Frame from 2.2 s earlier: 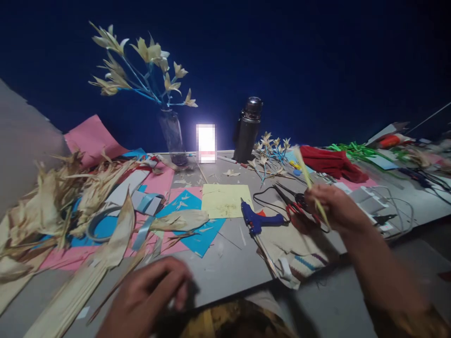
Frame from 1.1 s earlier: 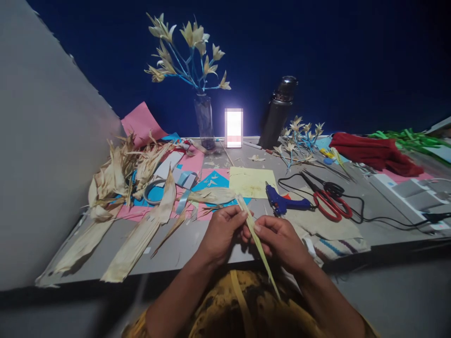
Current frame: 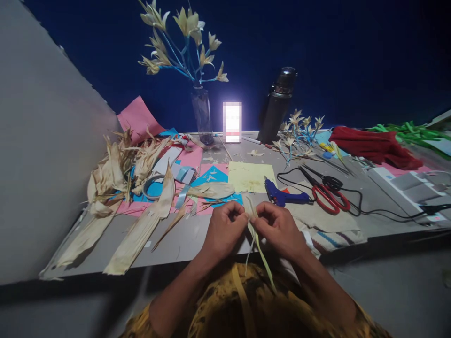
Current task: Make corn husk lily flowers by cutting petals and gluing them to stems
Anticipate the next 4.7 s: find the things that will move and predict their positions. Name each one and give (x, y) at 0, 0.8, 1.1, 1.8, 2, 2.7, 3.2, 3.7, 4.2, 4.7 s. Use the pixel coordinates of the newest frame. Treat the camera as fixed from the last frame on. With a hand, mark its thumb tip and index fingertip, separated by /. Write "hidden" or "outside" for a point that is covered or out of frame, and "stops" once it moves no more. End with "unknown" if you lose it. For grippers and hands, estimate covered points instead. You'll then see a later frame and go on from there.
long pale corn husk piece: (254, 233) (251, 232) (288, 223) hidden hidden hidden hidden (340, 163) stops
thin corn husk strand: (249, 250) (244, 249) (244, 216) (227, 195) (247, 204) (237, 243) (234, 239) (242, 242) (237, 228) (231, 231)
left hand: (247, 215)/(245, 221) (244, 214)/(243, 220) (230, 203)/(230, 207) (233, 200)/(227, 198) (246, 205)/(240, 203) (239, 227)/(235, 235) (238, 231)/(224, 239) (233, 243)/(228, 245) (241, 232)/(236, 238) (228, 229)/(232, 232)
right hand: (251, 219)/(257, 223) (251, 215)/(253, 220) (286, 216)/(290, 216) (351, 153)/(359, 160) (279, 197)/(276, 207) (236, 248)/(237, 252) (239, 248)/(244, 253) (255, 228)/(254, 231) (241, 230)/(237, 231) (237, 230)/(236, 240)

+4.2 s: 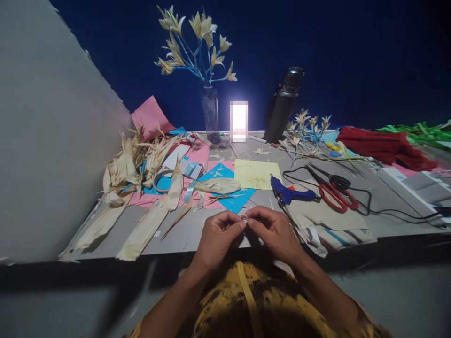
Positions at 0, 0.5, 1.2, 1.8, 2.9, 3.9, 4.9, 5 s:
thin corn husk strand: (244, 219) (238, 222) (238, 222) (237, 219) (235, 218) (227, 223) (233, 220) (233, 220)
left hand: (248, 223)/(242, 228) (235, 220)/(238, 223) (237, 220)/(238, 225) (232, 222)/(239, 222) (231, 211)/(227, 213) (225, 211)/(221, 216) (230, 223)/(236, 221) (232, 224)/(238, 221)
right hand: (248, 221)/(243, 222) (243, 221)/(242, 230) (242, 224)/(243, 229) (240, 220)/(237, 226) (237, 222)/(236, 228) (227, 224)/(228, 234) (236, 221)/(238, 233) (238, 221)/(239, 233)

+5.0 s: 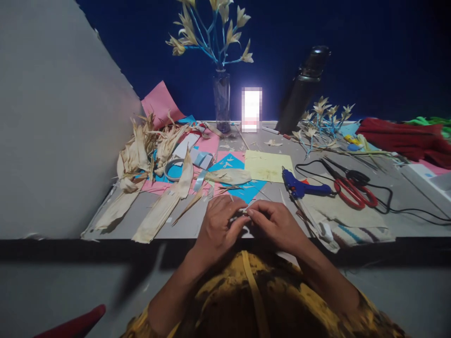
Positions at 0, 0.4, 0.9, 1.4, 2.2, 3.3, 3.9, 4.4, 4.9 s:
thin corn husk strand: (245, 210) (245, 210) (241, 203) (247, 210) (246, 206) (245, 209) (244, 216) (239, 207) (236, 207)
left hand: (244, 215)/(249, 212) (241, 212)/(245, 216) (225, 205)/(229, 197) (240, 212)/(245, 214) (234, 209)/(241, 207) (246, 211)/(244, 209) (246, 212)/(244, 211) (241, 204)/(235, 207) (236, 201)/(232, 202)
right hand: (249, 212)/(250, 224) (250, 211)/(251, 222) (258, 207)/(255, 214) (256, 211)/(252, 218) (259, 208)/(256, 214) (249, 211)/(251, 225) (248, 214)/(248, 226) (243, 212)/(240, 212) (241, 211)/(237, 219)

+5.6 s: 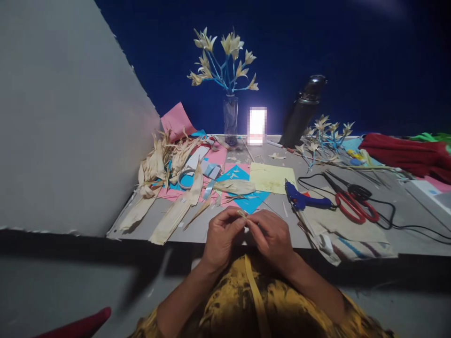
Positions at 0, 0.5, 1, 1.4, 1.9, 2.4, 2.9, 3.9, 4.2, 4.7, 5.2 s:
thin corn husk strand: (245, 218) (249, 227) (271, 224) (272, 218) (261, 219) (259, 208) (255, 206) (254, 170) (254, 173) (252, 172) (273, 189)
blue hot glue gun: (301, 200) (301, 200) (301, 200) (301, 200) (301, 200) (301, 200) (301, 200) (298, 198) (301, 196) (350, 178) (318, 193)
red-handled scissors: (349, 202) (349, 202) (349, 202) (349, 202) (349, 202) (353, 192) (387, 174) stops
left hand: (246, 220)/(242, 217) (252, 225)/(248, 225) (277, 217)/(270, 221) (279, 212)/(274, 217) (274, 209)/(267, 216) (266, 199)/(261, 205) (261, 200)/(256, 205) (260, 168)/(255, 174) (256, 170)/(252, 174) (260, 161)/(255, 168) (284, 178)/(274, 183)
right hand: (249, 221)/(245, 227) (252, 230)/(249, 234) (276, 208)/(272, 213) (277, 199)/(278, 208) (289, 196)/(287, 203) (374, 193)/(368, 195) (331, 198)/(324, 198) (315, 207)/(303, 195) (316, 205)/(306, 191) (342, 189)/(330, 187) (324, 204)/(307, 199)

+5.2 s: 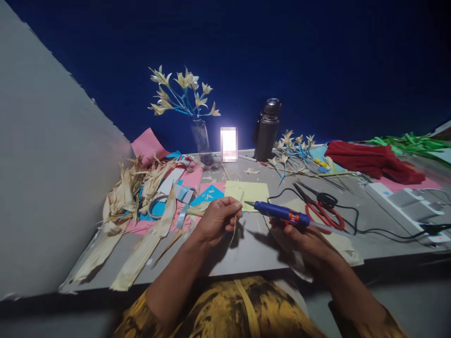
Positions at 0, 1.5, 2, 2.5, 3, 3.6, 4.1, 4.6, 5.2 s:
thin corn husk strand: (236, 218) (234, 226) (233, 224) (231, 223) (257, 215) (260, 218) (260, 217) (234, 224) (233, 223)
blue hot glue gun: (280, 215) (279, 220) (279, 218) (283, 206) (287, 194) (292, 197) (292, 196) (283, 203) (273, 213)
left hand: (244, 206)/(238, 211) (245, 211)/(240, 215) (245, 211)/(239, 215) (244, 210)/(238, 215) (258, 223)/(254, 226) (259, 223)/(256, 229) (256, 223)/(256, 227) (243, 218)/(239, 226) (240, 219)/(235, 221)

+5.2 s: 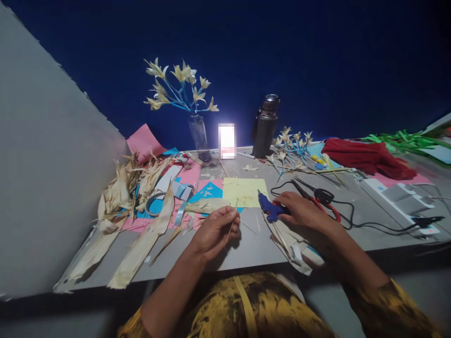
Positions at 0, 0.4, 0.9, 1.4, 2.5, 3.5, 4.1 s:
thin corn husk strand: (233, 218) (221, 216) (202, 216) (187, 221) (195, 204) (210, 227) (218, 221)
small corn husk petal: hidden hidden hidden hidden (241, 167) (224, 212) (224, 211)
left hand: (239, 215)/(234, 216) (226, 209)/(224, 212) (207, 212)/(203, 214) (191, 218)/(187, 217) (197, 199)/(198, 203) (212, 218)/(212, 220) (224, 220)/(222, 225)
right hand: (282, 214)/(274, 206) (303, 225)/(301, 221) unknown

